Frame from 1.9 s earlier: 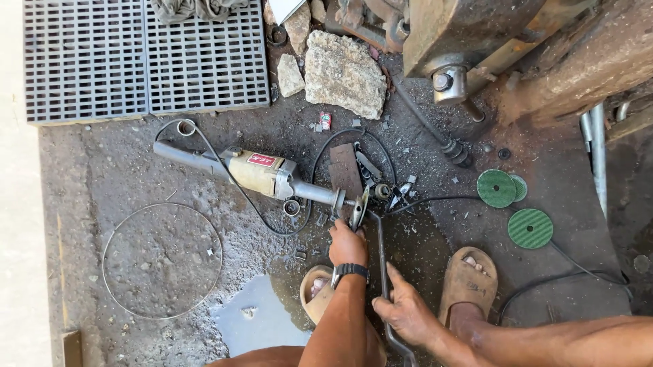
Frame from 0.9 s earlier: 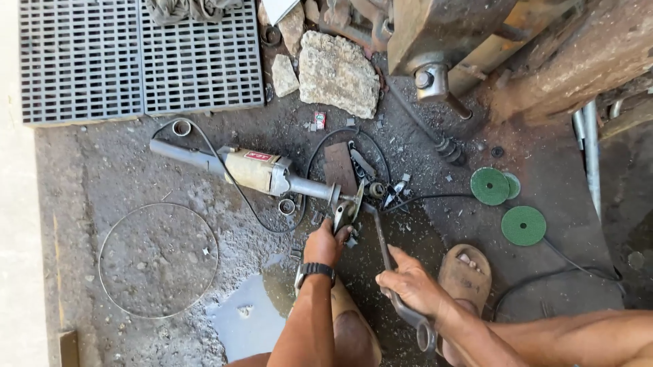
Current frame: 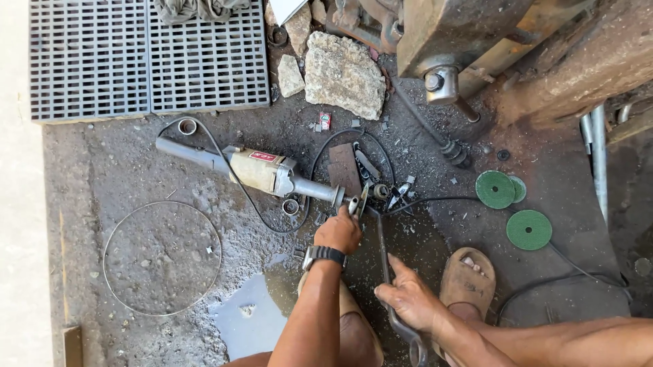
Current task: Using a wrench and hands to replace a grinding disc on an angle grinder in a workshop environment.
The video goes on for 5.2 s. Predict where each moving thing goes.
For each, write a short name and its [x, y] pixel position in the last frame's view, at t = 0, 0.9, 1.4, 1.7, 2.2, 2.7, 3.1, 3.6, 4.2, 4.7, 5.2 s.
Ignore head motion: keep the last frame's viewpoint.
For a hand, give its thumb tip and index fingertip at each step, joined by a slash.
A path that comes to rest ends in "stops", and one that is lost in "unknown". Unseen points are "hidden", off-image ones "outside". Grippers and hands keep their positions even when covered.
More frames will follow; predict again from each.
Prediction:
straight grinder with cream body: [263, 172] [263, 172] [268, 174] [268, 179] [261, 177] [263, 177] [260, 179] [264, 183] [254, 187] [252, 178] [248, 184]
long offset ring wrench: [387, 282] [388, 278] [379, 272] [387, 267] [393, 253] [397, 251] [412, 255] [418, 203] [402, 203] [402, 142] [395, 146]
adjustable wrench with green handle: [352, 209] [359, 204] [362, 209] [367, 208] [362, 253] [351, 252] [355, 212] [356, 231] [349, 217] [356, 208] [352, 206]
worn green grinding disc: [363, 201] [363, 201] [370, 201] [373, 199] [370, 187] [370, 180] [367, 193] [368, 195] [360, 199] [357, 161] [357, 174]
left hand: [353, 215]/[345, 212] [359, 204]/[349, 207] [360, 204]/[352, 211] [362, 196]/[358, 210] [359, 185]/[365, 192] [347, 171]/[352, 158] [348, 220]/[346, 212] [364, 230]/[352, 227] [353, 216]/[345, 214] [359, 207]/[351, 205] [354, 207]/[346, 205]
right hand: [379, 292]/[379, 255] [377, 294]/[389, 251] [366, 302]/[385, 269] [375, 296]/[393, 267] [385, 282]/[400, 252] [390, 271]/[403, 245] [402, 264]/[402, 238] [411, 203]/[398, 196] [388, 200]/[389, 218] [401, 128]/[383, 148] [376, 145]/[385, 161]

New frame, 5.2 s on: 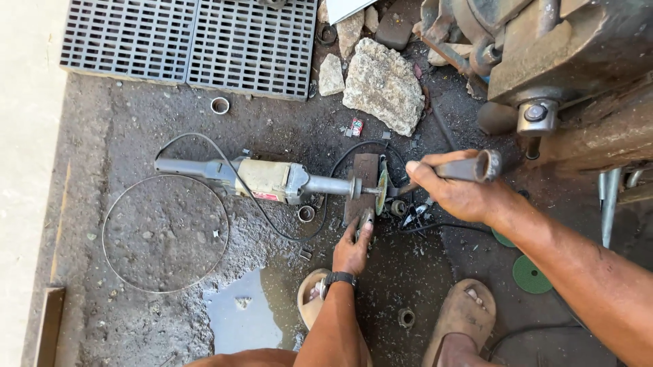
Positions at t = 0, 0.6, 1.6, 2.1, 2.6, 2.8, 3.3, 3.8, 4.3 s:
long offset ring wrench: [434, 173] [423, 158] [422, 201] [422, 203] [419, 207] [418, 195] [421, 163] [431, 162] [425, 173]
worn green grinding disc: [382, 192] [372, 198] stops
left hand: [369, 224]/[358, 220] [365, 218]/[360, 217] [373, 235]/[365, 233] [367, 235]/[357, 236] [367, 232]/[358, 234] [370, 229]/[359, 227] [366, 215]/[361, 212] [366, 233]/[359, 233] [369, 210]/[362, 213]
right hand: [416, 169]/[419, 186] [405, 157]/[407, 180] [406, 191]/[403, 212] [402, 193]/[400, 213] [399, 199]/[398, 217] [400, 198]/[399, 214] [405, 162]/[404, 183] [416, 159]/[410, 179] [410, 166]/[403, 184]

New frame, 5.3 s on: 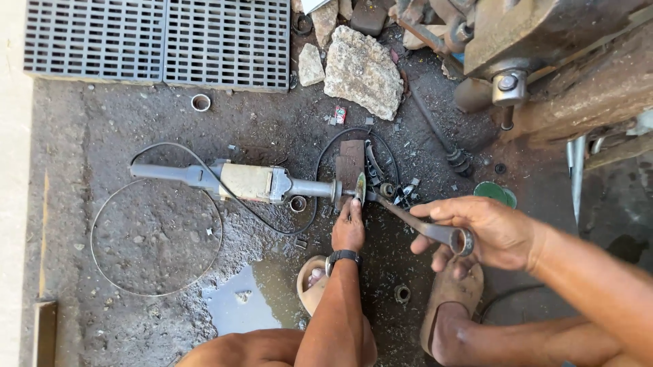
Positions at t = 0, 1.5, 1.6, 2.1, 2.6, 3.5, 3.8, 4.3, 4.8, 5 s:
straight grinder with cream body: [251, 182] [247, 185] [248, 184] [246, 185] [247, 184] [240, 183] [227, 192] [224, 201] stops
long offset ring wrench: [416, 223] [376, 258] [379, 258] [471, 218] [475, 230] stops
adjustable wrench with green handle: [357, 202] [351, 197] [352, 196] [350, 196] [349, 243] [349, 271] [335, 286] [340, 294] stops
worn green grinding disc: [361, 190] [357, 191] [357, 191] [354, 192] [356, 197] [353, 196] [339, 205] [345, 214] stops
small metal nut: hidden hidden hidden hidden hidden [360, 198] [350, 206] [352, 217] [354, 213] [358, 214]
left hand: [354, 199]/[351, 199] [352, 197]/[348, 203] [351, 197]/[346, 203] [349, 198]/[344, 204] [343, 193]/[356, 208] [350, 188]/[359, 206] [332, 199]/[347, 210] [337, 204]/[348, 213] stops
right hand: [433, 220]/[414, 215] [370, 276]/[372, 282] [371, 278]/[373, 281] [468, 239]/[474, 235] [365, 190]/[358, 203] [366, 194]/[362, 210] [353, 200]/[352, 228] [355, 201]/[354, 226] [355, 210]/[354, 220] [361, 215]/[363, 208]

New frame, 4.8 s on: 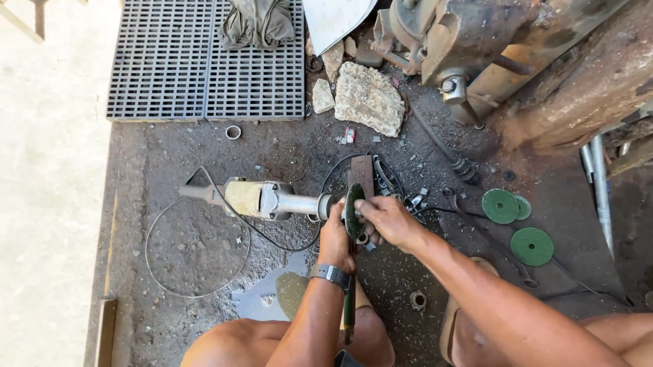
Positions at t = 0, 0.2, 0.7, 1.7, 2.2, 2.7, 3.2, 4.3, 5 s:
straight grinder with cream body: [250, 199] [251, 201] [250, 200] [253, 199] [254, 197] [253, 198] [257, 197] [273, 185] [262, 189]
adjustable wrench with green handle: [350, 282] [350, 285] [350, 284] [353, 282] [354, 282] [353, 282] [351, 282] [347, 254] [355, 264]
worn green grinding disc: [354, 211] [356, 213] [355, 213] [355, 213] [355, 213] [354, 213] [351, 216] [505, 179] [505, 179]
green grinding disc: [532, 247] [532, 247] [532, 247] [532, 247] [532, 247] [532, 247] [532, 247] [526, 249] [475, 200]
left hand: [348, 202]/[356, 214] [348, 204]/[354, 217] [349, 202]/[356, 217] [349, 208]/[354, 219] [349, 206]/[354, 218] [347, 209]/[353, 219] [344, 209]/[352, 217] [329, 206]/[356, 212] [344, 199]/[361, 207]
right hand: [360, 207]/[360, 218] [364, 210]/[366, 206] [361, 203]/[363, 221] [362, 218]/[362, 210] [365, 224]/[364, 206] [368, 221]/[365, 205] [361, 197]/[360, 193] [516, 244]/[552, 271] [492, 213]/[492, 223]

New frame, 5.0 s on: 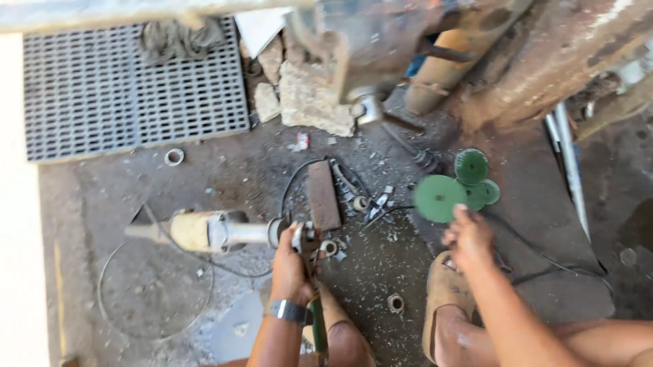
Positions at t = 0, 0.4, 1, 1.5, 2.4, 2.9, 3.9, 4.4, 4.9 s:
straight grinder with cream body: [199, 231] [189, 239] [182, 242] [185, 243] [186, 242] [187, 241] [186, 244] [188, 243] [192, 241]
adjustable wrench with green handle: [314, 296] [310, 312] [308, 320] [309, 323] [308, 328] [312, 329] [309, 321] [312, 318] [311, 314]
green grinding disc: [440, 198] [299, 247] [278, 259] [278, 260] [278, 261] [283, 259] [283, 262] [287, 260] [293, 253]
small metal nut: hidden hidden hidden [319, 233] [313, 240] stops
left hand: [295, 226]/[315, 230] [294, 230]/[308, 239] stops
right hand: [460, 208]/[461, 219] [325, 228]/[331, 240] [326, 225]/[331, 227] [327, 242]/[317, 220] [315, 225]/[325, 237] [319, 236]/[322, 207] [305, 248]/[316, 246] [304, 239]/[315, 252] [304, 240]/[314, 253]

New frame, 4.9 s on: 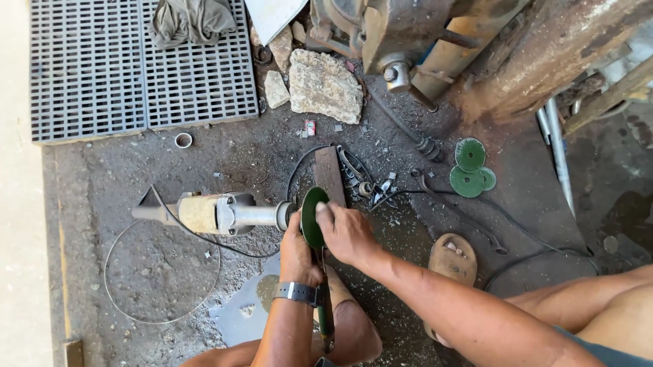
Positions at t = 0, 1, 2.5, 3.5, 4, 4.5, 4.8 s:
straight grinder with cream body: [207, 214] [208, 212] [209, 214] [212, 206] [216, 204] [213, 197] [199, 205]
long offset ring wrench: [459, 211] [459, 211] [459, 211] [459, 211] [448, 201] [434, 196] [382, 198]
adjustable wrench with green handle: [322, 285] [326, 282] [324, 281] [326, 273] [325, 273] [321, 263] [313, 268]
green grinding disc: [315, 216] [318, 216] [318, 218] [320, 210] [314, 216] [309, 202] [301, 203]
small metal nut: [321, 214] [322, 215] [323, 216] [323, 210] [317, 216] [313, 202] [304, 203]
left hand: [308, 210]/[316, 216] [306, 211]/[318, 215] [307, 208]/[317, 215] [308, 201]/[320, 208] [301, 209]/[311, 210] [299, 202]/[306, 196] [290, 202]/[297, 200]
right hand: [318, 213]/[326, 228] [322, 205]/[328, 240] [319, 210]/[330, 227] [322, 201]/[323, 229] [442, 202]/[449, 192] [431, 200]/[426, 192] [385, 201]/[380, 209]

